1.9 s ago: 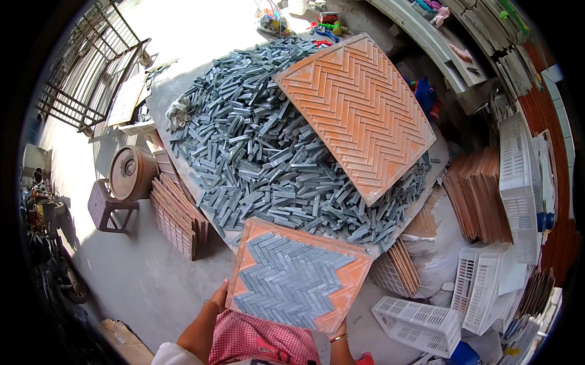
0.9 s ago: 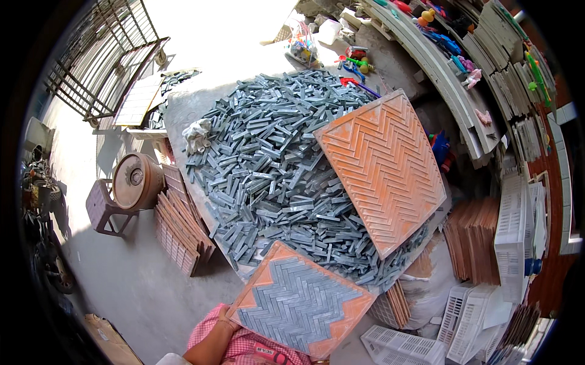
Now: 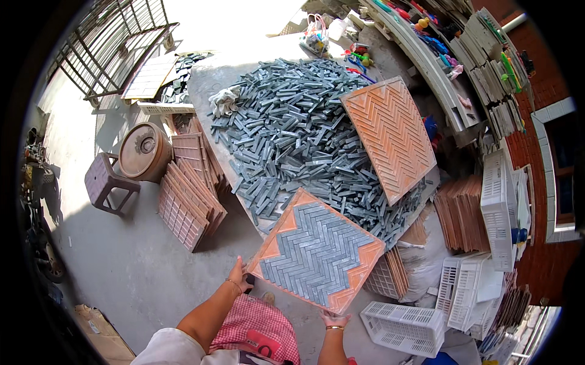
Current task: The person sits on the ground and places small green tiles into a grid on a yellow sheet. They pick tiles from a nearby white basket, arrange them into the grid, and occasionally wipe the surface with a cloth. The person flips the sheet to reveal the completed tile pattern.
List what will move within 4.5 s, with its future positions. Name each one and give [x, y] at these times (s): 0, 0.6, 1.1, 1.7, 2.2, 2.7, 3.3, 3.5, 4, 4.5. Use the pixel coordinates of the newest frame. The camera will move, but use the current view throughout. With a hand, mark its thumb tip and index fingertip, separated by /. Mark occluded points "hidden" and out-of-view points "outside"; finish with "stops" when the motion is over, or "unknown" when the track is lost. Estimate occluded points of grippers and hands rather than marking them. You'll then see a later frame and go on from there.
orange tray with square tiles: [150, 77] [150, 77] [150, 77] [150, 77] [150, 77] [150, 77] [149, 77] [144, 80] [141, 147] [143, 145]
left hand: [240, 257]/[247, 265] [163, 336]/[170, 342] [129, 307]/[133, 311] [89, 229]/[94, 235] [91, 200]/[101, 188] [98, 174]/[103, 176] [129, 85]/[130, 93] [126, 84]/[130, 90] [138, 126]/[137, 134] [141, 128]/[144, 120]
right hand: [351, 314]/[334, 306] [273, 327]/[277, 326] [194, 288]/[208, 288] [125, 229]/[132, 233] [112, 181]/[117, 185] [147, 117]/[152, 120] [165, 86]/[166, 100] [158, 97]/[159, 109] [145, 190]/[148, 198] [147, 183]/[156, 194]

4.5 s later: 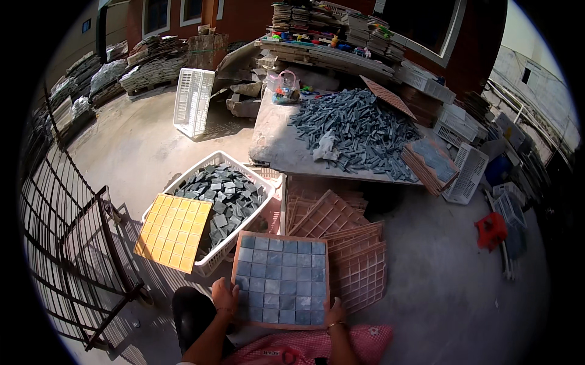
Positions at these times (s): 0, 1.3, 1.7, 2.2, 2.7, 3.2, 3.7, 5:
yellow grid tray: [174, 232] [174, 232] [185, 236] [202, 237] [283, 280] [277, 281] stops
left hand: [237, 286]/[225, 279] [273, 255]/[260, 236] [172, 257]/[179, 262] [174, 258]/[176, 258] [242, 276]/[237, 285] [246, 280]/[236, 287] [202, 225]/[185, 212] [195, 232]/[180, 212]
right hand: [323, 300]/[335, 296] [313, 266]/[329, 250] [313, 294]/[320, 283] [321, 292]/[323, 284] [334, 309]/[337, 310] [312, 290]/[319, 282] [233, 227]/[241, 219] [211, 216]/[228, 208]

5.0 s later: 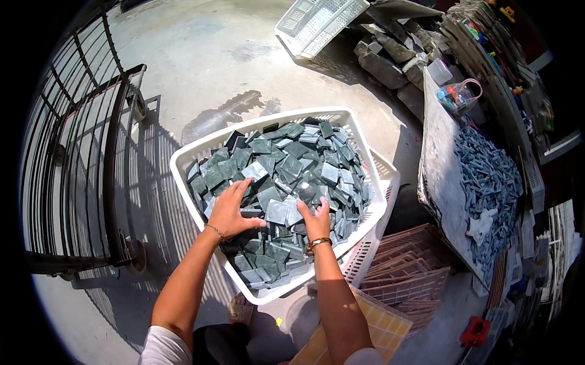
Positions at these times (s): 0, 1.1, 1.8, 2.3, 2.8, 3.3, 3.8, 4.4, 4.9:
yellow grid tray: [356, 338] [356, 338] [356, 338] [356, 338] [347, 345] [347, 342] stops
handful of green square tiles: [282, 212] [281, 221] [377, 298] [363, 339] stops
dark green square tile: hidden hidden hidden hidden hidden hidden [366, 352] [366, 356] outside
left hand: [263, 225]/[250, 178] [270, 233]/[271, 205] [377, 311]/[384, 289] [340, 342]/[347, 337] outside [305, 364]/[306, 361] [306, 364]/[305, 361] [340, 358]/[356, 349] [341, 357]/[352, 351]
right hand: [297, 203]/[320, 197] [283, 216]/[287, 203] [388, 300]/[375, 282] [368, 345]/[381, 333] [359, 363]/[377, 357] outside/[355, 361] outside outside/[373, 356] outside/[370, 363]

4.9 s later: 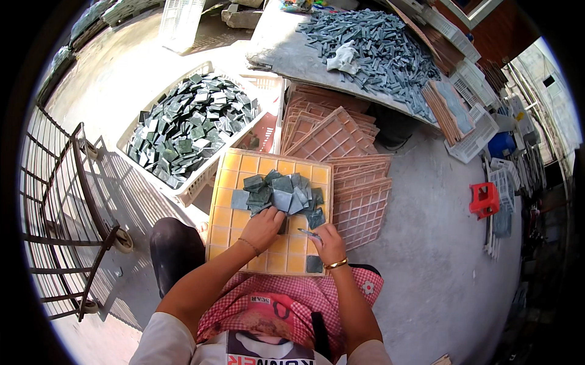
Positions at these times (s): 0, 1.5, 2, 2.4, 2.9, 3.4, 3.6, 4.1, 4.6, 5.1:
dark green square tile: [308, 234] [294, 265] stops
dark green square tile: [282, 225] [280, 262] stops
dark green square tile: hidden hidden [285, 241] [266, 254] [260, 259] stops
dark green square tile: hidden [265, 216] [267, 217] [239, 250] [245, 257] [239, 259] stops
left hand: [277, 231]/[280, 218] [278, 263]/[279, 248] [266, 223]/[259, 213] [237, 245]/[236, 238] [243, 266]/[246, 246] [243, 267]/[247, 246] [252, 269]/[260, 251] [205, 248]/[205, 241] [227, 263]/[230, 248] [230, 265]/[230, 242]
right hand: [312, 239]/[316, 231] [287, 215]/[291, 194] [296, 240]/[293, 236] [271, 251]/[269, 240] [263, 268]/[260, 250] [267, 201]/[277, 181] [271, 205]/[281, 186] [236, 261]/[235, 240] [262, 213]/[276, 193] [270, 223]/[281, 200]

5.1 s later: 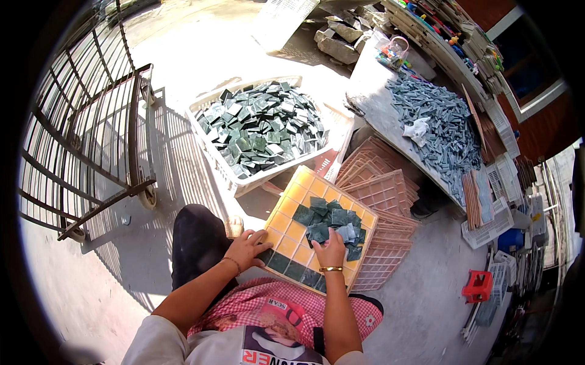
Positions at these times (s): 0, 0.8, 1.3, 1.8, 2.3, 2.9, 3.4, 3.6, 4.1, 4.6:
dark green square tile: hidden [302, 244] [280, 233] [274, 240] hidden hidden [272, 236] stops
dark green square tile: [319, 235] [318, 245] [306, 250] [288, 246] stops
dark green square tile: hidden hidden hidden [318, 239] [317, 239] [304, 253] stops
gray-green square tile: hidden hidden hidden hidden hidden [314, 234] [313, 236] [322, 250] [316, 262] [318, 262]
left hand: [261, 265]/[272, 245] [293, 255]/[300, 234] [276, 244]/[281, 224] [266, 248]/[278, 232] [278, 242]/[281, 231] [291, 246]/[295, 241] [294, 258]/[301, 248] [290, 246]/[294, 238] [297, 261]/[306, 251] [300, 264]/[311, 253]
right hand: [311, 242]/[329, 227] [311, 257]/[327, 242] [315, 256]/[311, 250] [291, 252]/[292, 238] [310, 247]/[327, 232] [305, 257]/[307, 244] [313, 240]/[320, 229] [321, 258]/[327, 251] [318, 269]/[321, 257] [339, 256]/[356, 247]

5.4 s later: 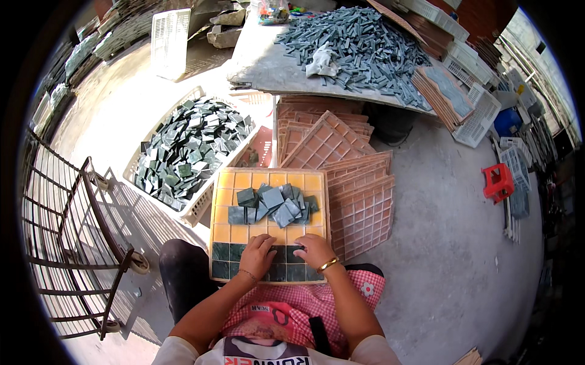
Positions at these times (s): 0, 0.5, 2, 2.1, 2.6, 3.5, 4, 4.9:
dark green square tile: hidden [284, 214] [322, 249] [316, 250] [316, 251] [316, 254] [316, 254] hidden
gray-green square tile: hidden hidden [290, 240] [290, 240] [291, 240] [314, 235] [307, 235] [307, 235]
dark green square tile: hidden hidden hidden hidden hidden [304, 218] [303, 218] [303, 238]
left hand: [274, 253]/[274, 239] [272, 234]/[267, 216] [255, 232]/[260, 230] [249, 232]/[252, 227] [252, 236]/[251, 227] [255, 240]/[254, 229] [254, 239]/[252, 230] [264, 244]/[264, 238]
right hand: [297, 252]/[296, 240] [293, 219]/[285, 204] [326, 244]/[324, 238] [321, 249]/[321, 240] [294, 248]/[292, 229] [320, 236]/[316, 224] [300, 216]/[312, 189] [305, 245]/[301, 232]

